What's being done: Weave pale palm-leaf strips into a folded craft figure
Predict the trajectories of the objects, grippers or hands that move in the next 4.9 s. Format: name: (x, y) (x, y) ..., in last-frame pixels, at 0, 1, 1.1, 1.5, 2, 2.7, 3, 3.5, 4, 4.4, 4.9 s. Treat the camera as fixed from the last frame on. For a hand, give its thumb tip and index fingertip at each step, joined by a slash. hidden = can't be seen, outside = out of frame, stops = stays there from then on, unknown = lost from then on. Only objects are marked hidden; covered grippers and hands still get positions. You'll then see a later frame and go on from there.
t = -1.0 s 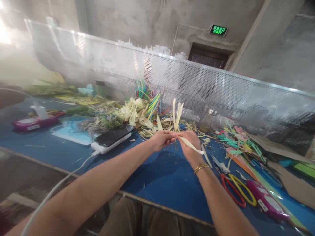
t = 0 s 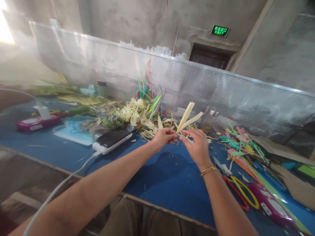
pale palm-leaf strip weaving: (178, 133) (180, 136) (180, 136) (177, 135) (180, 134) (185, 135) (184, 136) (178, 132) (179, 132) (176, 129) (182, 134)
left hand: (180, 136)/(176, 135) (183, 139)/(180, 139) (183, 139)/(180, 140) (180, 138)/(176, 138) (180, 139)/(177, 138) (185, 140)/(181, 145) (185, 140)/(182, 144) (180, 134)/(177, 138) (180, 134)/(179, 137) (178, 130)/(179, 132) (181, 137)/(182, 138)
right hand: (180, 138)/(182, 132) (183, 136)/(184, 134) (182, 137)/(181, 136) (179, 139)/(177, 139) (186, 134)/(188, 130) (187, 136)/(187, 137) (185, 137)/(186, 137) (182, 138)/(178, 138) (181, 138)/(177, 134) (189, 136)/(183, 128) (183, 135)/(184, 139)

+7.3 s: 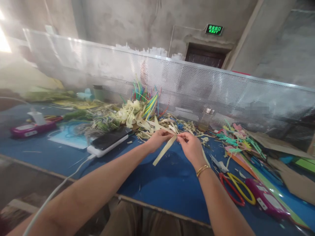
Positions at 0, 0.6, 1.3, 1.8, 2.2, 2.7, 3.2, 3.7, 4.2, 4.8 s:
pale palm-leaf strip weaving: (176, 135) (177, 132) (176, 130) (173, 128) (175, 132) (175, 133) (167, 125) (167, 126) (175, 135) (187, 135)
left hand: (176, 137)/(177, 137) (177, 137)/(178, 138) (176, 134)/(177, 135) (174, 131)/(173, 132) (176, 136)/(174, 138) (176, 136)/(173, 138) (170, 127)/(169, 130) (169, 128)/(167, 129) (174, 136)/(173, 139) (168, 127)/(174, 134)
right hand: (178, 138)/(177, 138) (177, 135)/(177, 137) (177, 135)/(175, 134) (189, 129)/(186, 132) (178, 134)/(176, 140) (176, 137)/(177, 139) (172, 140)/(172, 142) (166, 141)/(168, 145) (178, 135)/(176, 142) (189, 129)/(187, 136)

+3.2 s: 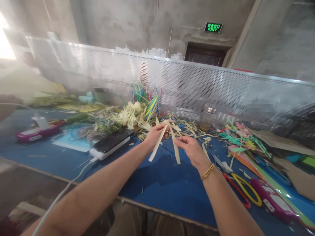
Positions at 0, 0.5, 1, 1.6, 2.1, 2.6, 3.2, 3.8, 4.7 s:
pale palm-leaf strip weaving: (168, 126) (168, 127) (176, 136) (188, 135) (180, 134) (178, 138) (176, 139) (174, 134) (178, 135)
left hand: (171, 128)/(170, 131) (170, 129)/(168, 130) (176, 137)/(175, 139) (169, 128)/(175, 135) (180, 141)/(180, 140) (179, 139)/(178, 142) (178, 140)/(176, 142) (176, 137)/(174, 136) (179, 138)/(177, 139)
right hand: (174, 141)/(174, 143) (167, 142)/(170, 146) (179, 136)/(178, 142) (190, 130)/(188, 136) (180, 134)/(180, 139) (178, 136)/(181, 141) (175, 137)/(178, 141) (176, 141)/(176, 138) (181, 139)/(179, 143)

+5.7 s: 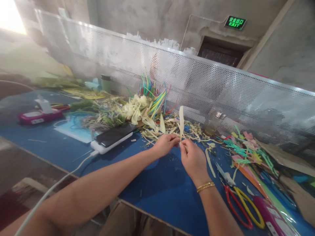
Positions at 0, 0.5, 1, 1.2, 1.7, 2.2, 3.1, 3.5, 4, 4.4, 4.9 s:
left hand: (180, 140)/(178, 147) (179, 141)/(181, 142) (178, 140)/(180, 141) (180, 140)/(178, 144) (184, 140)/(182, 142) (185, 140)/(182, 143) (185, 139)/(181, 141) (186, 141)/(182, 142) (186, 141)/(182, 142) (185, 139)/(181, 140) (185, 142)/(181, 144)
right hand: (183, 145)/(181, 148) (184, 145)/(183, 142) (185, 145)/(184, 145) (187, 143)/(183, 145) (187, 141)/(187, 144) (187, 142)/(185, 143) (188, 141)/(185, 141) (187, 141)/(188, 143) (189, 143)/(186, 142) (187, 143)/(185, 142) (190, 142)/(188, 135)

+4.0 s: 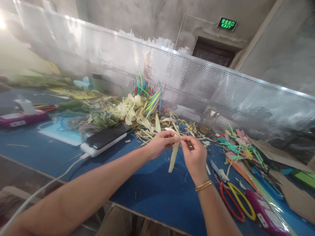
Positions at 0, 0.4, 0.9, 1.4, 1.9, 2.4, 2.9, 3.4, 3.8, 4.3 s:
pale palm-leaf strip weaving: (178, 138) (178, 138) (179, 141) (178, 142) (180, 146) (174, 137) (175, 136) (181, 139) stops
left hand: (181, 140)/(177, 141) (180, 138)/(176, 139) (180, 141)/(176, 143) (177, 141)/(178, 142) (182, 148)/(178, 149) (175, 138)/(171, 139) (178, 138)/(172, 139) (180, 140)/(178, 142) (181, 140)/(179, 144) (183, 145)/(180, 141)
right hand: (184, 141)/(181, 141) (182, 142)/(180, 141) (185, 141)/(183, 134) (181, 144)/(181, 135) (186, 139)/(183, 147) (184, 146)/(178, 140) (177, 143)/(174, 141) (182, 139)/(182, 142) (182, 140)/(181, 137) (182, 139)/(183, 139)

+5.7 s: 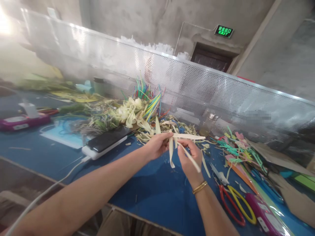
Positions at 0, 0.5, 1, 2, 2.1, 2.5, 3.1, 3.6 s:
pale palm-leaf strip weaving: (174, 136) (174, 140) (171, 140) (179, 141) (180, 141) (180, 143) (179, 140) (172, 136)
left hand: (173, 135)/(173, 137) (177, 138)/(173, 140) (177, 140)/(174, 142) (180, 143)/(177, 147) (180, 143)/(178, 147) (181, 147)/(181, 148) (180, 144)/(176, 141) (173, 136)/(167, 134)
right hand: (180, 147)/(179, 142) (178, 147)/(172, 142) (175, 147)/(175, 148) (182, 142)/(182, 145) (182, 142)/(182, 145) (181, 143)/(182, 148) (181, 142)/(180, 147) (183, 144)/(182, 140)

